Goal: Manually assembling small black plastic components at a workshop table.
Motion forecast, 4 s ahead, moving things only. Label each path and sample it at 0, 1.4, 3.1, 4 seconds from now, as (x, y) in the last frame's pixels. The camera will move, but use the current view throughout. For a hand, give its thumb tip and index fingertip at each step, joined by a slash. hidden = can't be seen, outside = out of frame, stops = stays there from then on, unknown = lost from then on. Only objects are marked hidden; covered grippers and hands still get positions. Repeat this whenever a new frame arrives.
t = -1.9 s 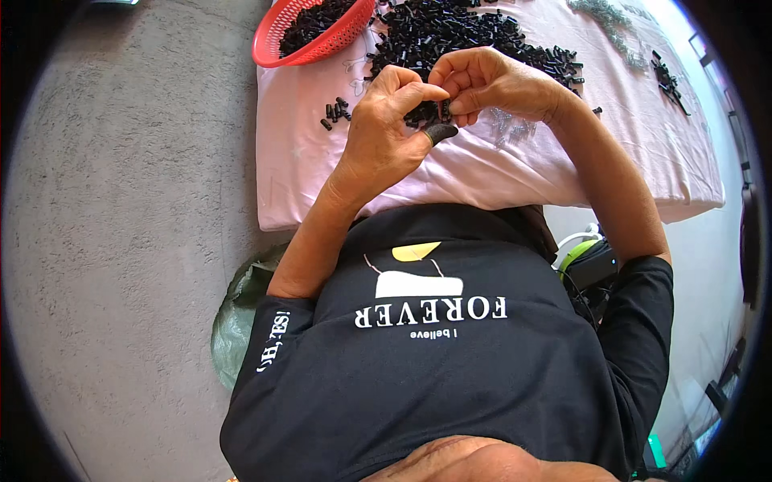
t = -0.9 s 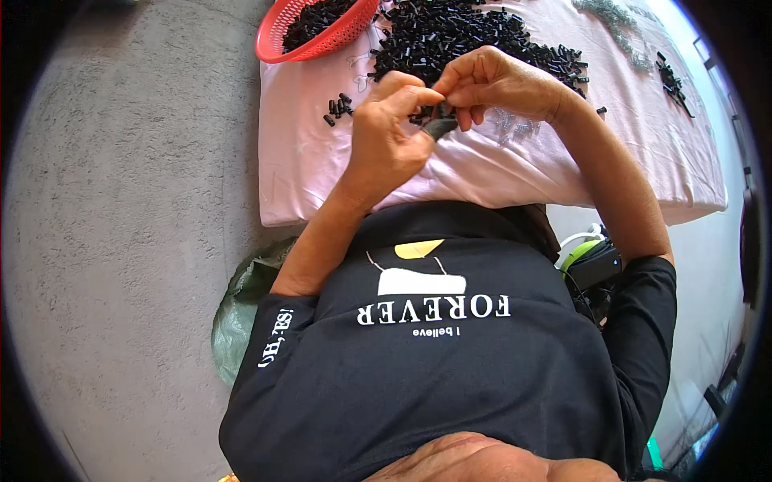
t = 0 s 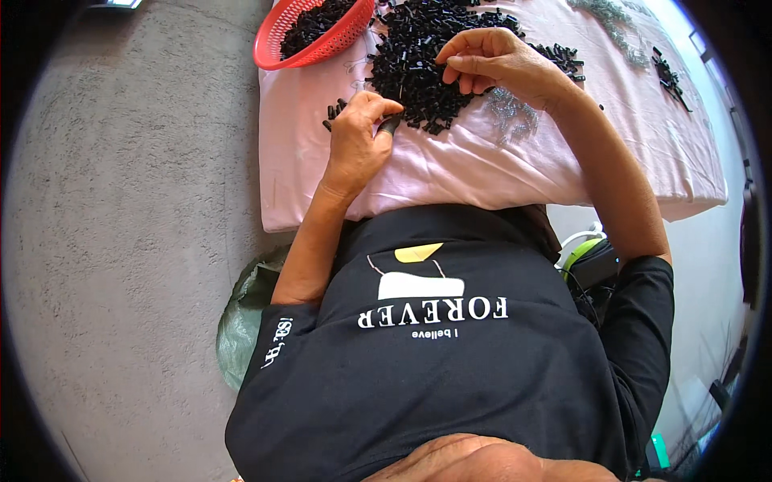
small black plastic component: hidden hidden (453, 50) (444, 75)
left hand: (388, 122)/(397, 110) (399, 83)/(408, 68) (451, 105)/(460, 97) (414, 94)/(429, 78)
right hand: (448, 61)/(439, 64) (457, 43)/(449, 46) (460, 44)/(451, 43) (450, 70)/(441, 70)

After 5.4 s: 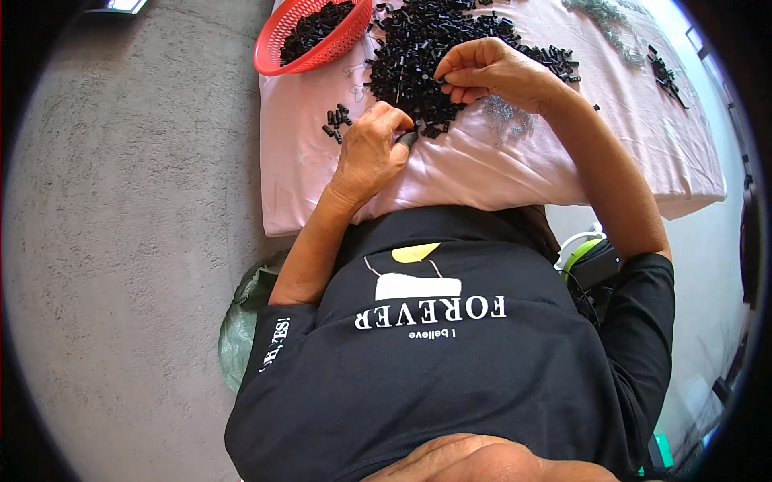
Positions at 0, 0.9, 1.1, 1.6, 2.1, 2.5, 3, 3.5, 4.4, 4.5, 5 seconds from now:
small black plastic component: (440, 81) (440, 84) (441, 85) (438, 90) (440, 91) (438, 90) (437, 91) (438, 92) (439, 95) (439, 95) (441, 103)
left hand: (401, 136)/(406, 125) (401, 141)/(406, 132) (397, 131)/(415, 119) (418, 113)/(426, 92) (416, 115)/(428, 96) (418, 110)/(428, 93) (424, 110)/(429, 91) (417, 112)/(428, 93) (426, 121)/(432, 89) (424, 121)/(434, 88) (424, 129)/(446, 94)

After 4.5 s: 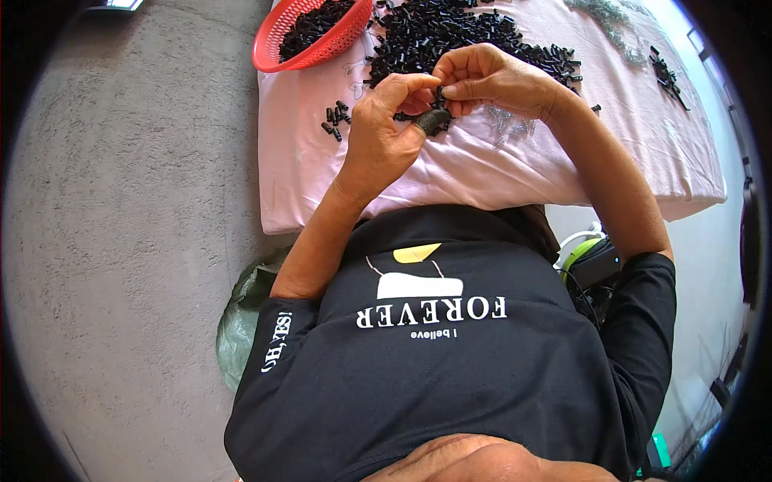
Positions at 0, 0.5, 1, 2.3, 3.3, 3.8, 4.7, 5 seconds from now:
small black plastic component: (439, 93) (442, 101) (442, 104) (444, 110) (365, 116) (340, 132) hidden hidden
left hand: (424, 119)/(434, 85) (424, 127)/(446, 92) (430, 124)/(446, 88) (423, 125)/(443, 95) (354, 133)/(361, 106) (335, 143)/(336, 124) (393, 114)/(402, 103) (397, 106)/(406, 93)
right hand: (443, 93)/(434, 89) (444, 98)/(439, 97) (447, 98)/(441, 93) (447, 101)/(436, 93) (445, 87)/(434, 83) (448, 67)/(439, 68) (455, 42)/(444, 44) (458, 36)/(446, 39)

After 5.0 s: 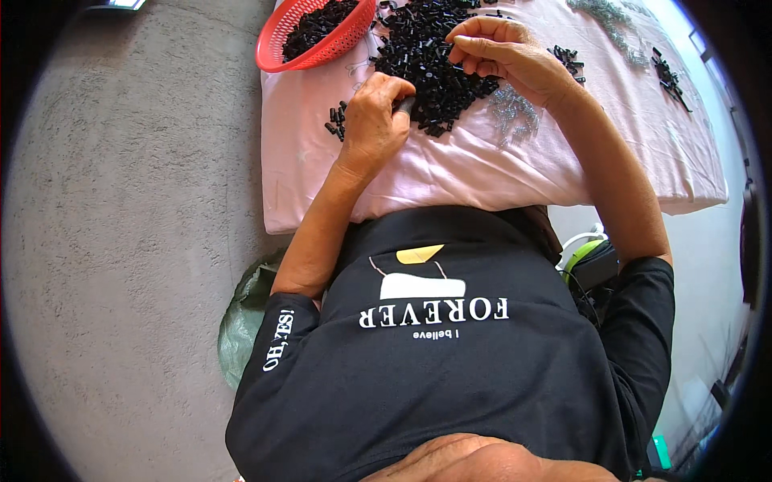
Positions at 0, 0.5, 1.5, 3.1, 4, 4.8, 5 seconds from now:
left hand: (401, 106)/(410, 93) (410, 86)/(423, 72) (411, 76)/(417, 64) (429, 79)/(438, 64) (409, 77)/(412, 68) (424, 47)/(427, 38) (421, 53)/(425, 46)

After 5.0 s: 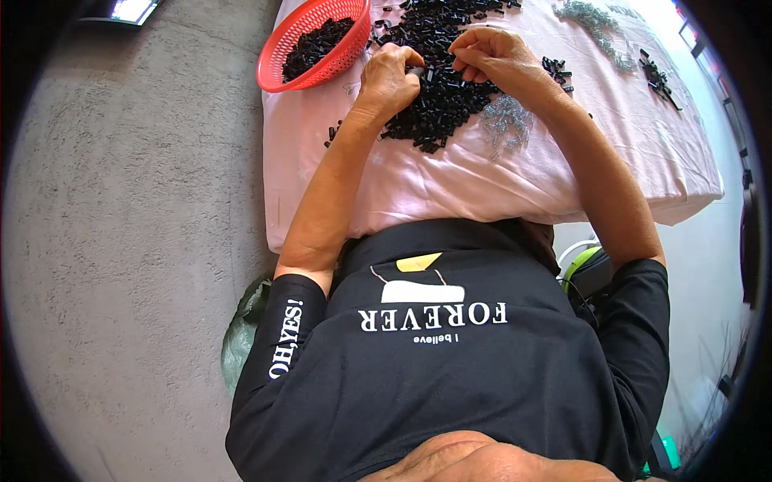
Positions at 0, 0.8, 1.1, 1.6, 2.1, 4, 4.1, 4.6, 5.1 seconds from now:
small black plastic component: hidden (440, 75) (443, 64) (464, 42) (454, 56) (444, 82) (444, 83) (443, 82) (440, 91)
left hand: (414, 72)/(418, 64) (424, 84)/(432, 73) (434, 77)/(436, 66) (466, 141)/(484, 132) (451, 131)/(466, 121) (385, 131)/(394, 120) (392, 139)/(401, 129) (405, 149)/(413, 140) (395, 141)/(401, 130)
right hand: (458, 51)/(452, 52) (447, 76)/(442, 70) (451, 60)/(446, 59) (470, 35)/(461, 34) (458, 52)/(451, 51) (449, 79)/(441, 81) (450, 80)/(441, 82) (448, 79)/(439, 79) (448, 89)/(436, 88)

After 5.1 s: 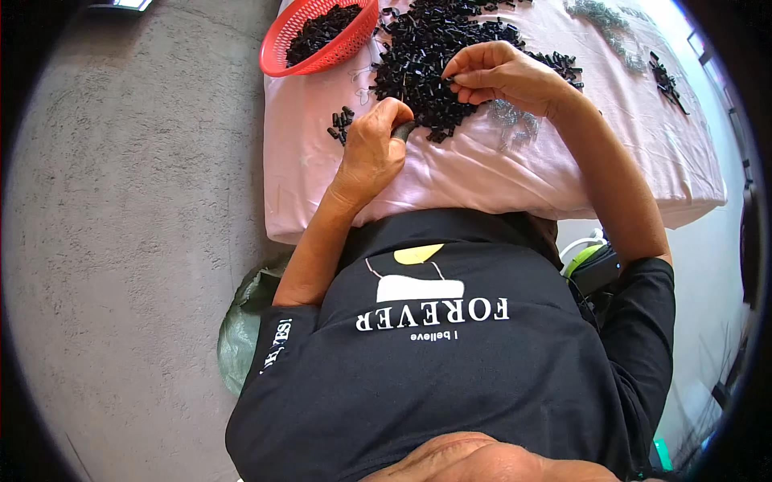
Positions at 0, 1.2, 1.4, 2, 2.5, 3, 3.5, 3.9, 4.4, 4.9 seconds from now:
small black plastic component: (449, 80) (448, 87) (449, 86) (449, 86) (449, 89) (445, 93) (444, 95) (439, 97) (432, 90) (434, 90)
left hand: (400, 129)/(407, 118) (408, 130)/(417, 117) (407, 140)/(416, 127) (404, 139)/(416, 130) (415, 122)/(417, 109) (431, 114)/(432, 98) (432, 113)/(434, 102) (423, 113)/(429, 104) (415, 108)/(418, 97) (406, 114)/(418, 91)
right hand: (457, 78)/(445, 77) (455, 88)/(441, 86) (455, 88)/(442, 85) (455, 88)/(443, 85) (454, 89)/(447, 86) (454, 91)/(443, 89) (453, 93)/(442, 91) (446, 93)/(441, 93) (441, 91)/(434, 88) (444, 87)/(436, 83)

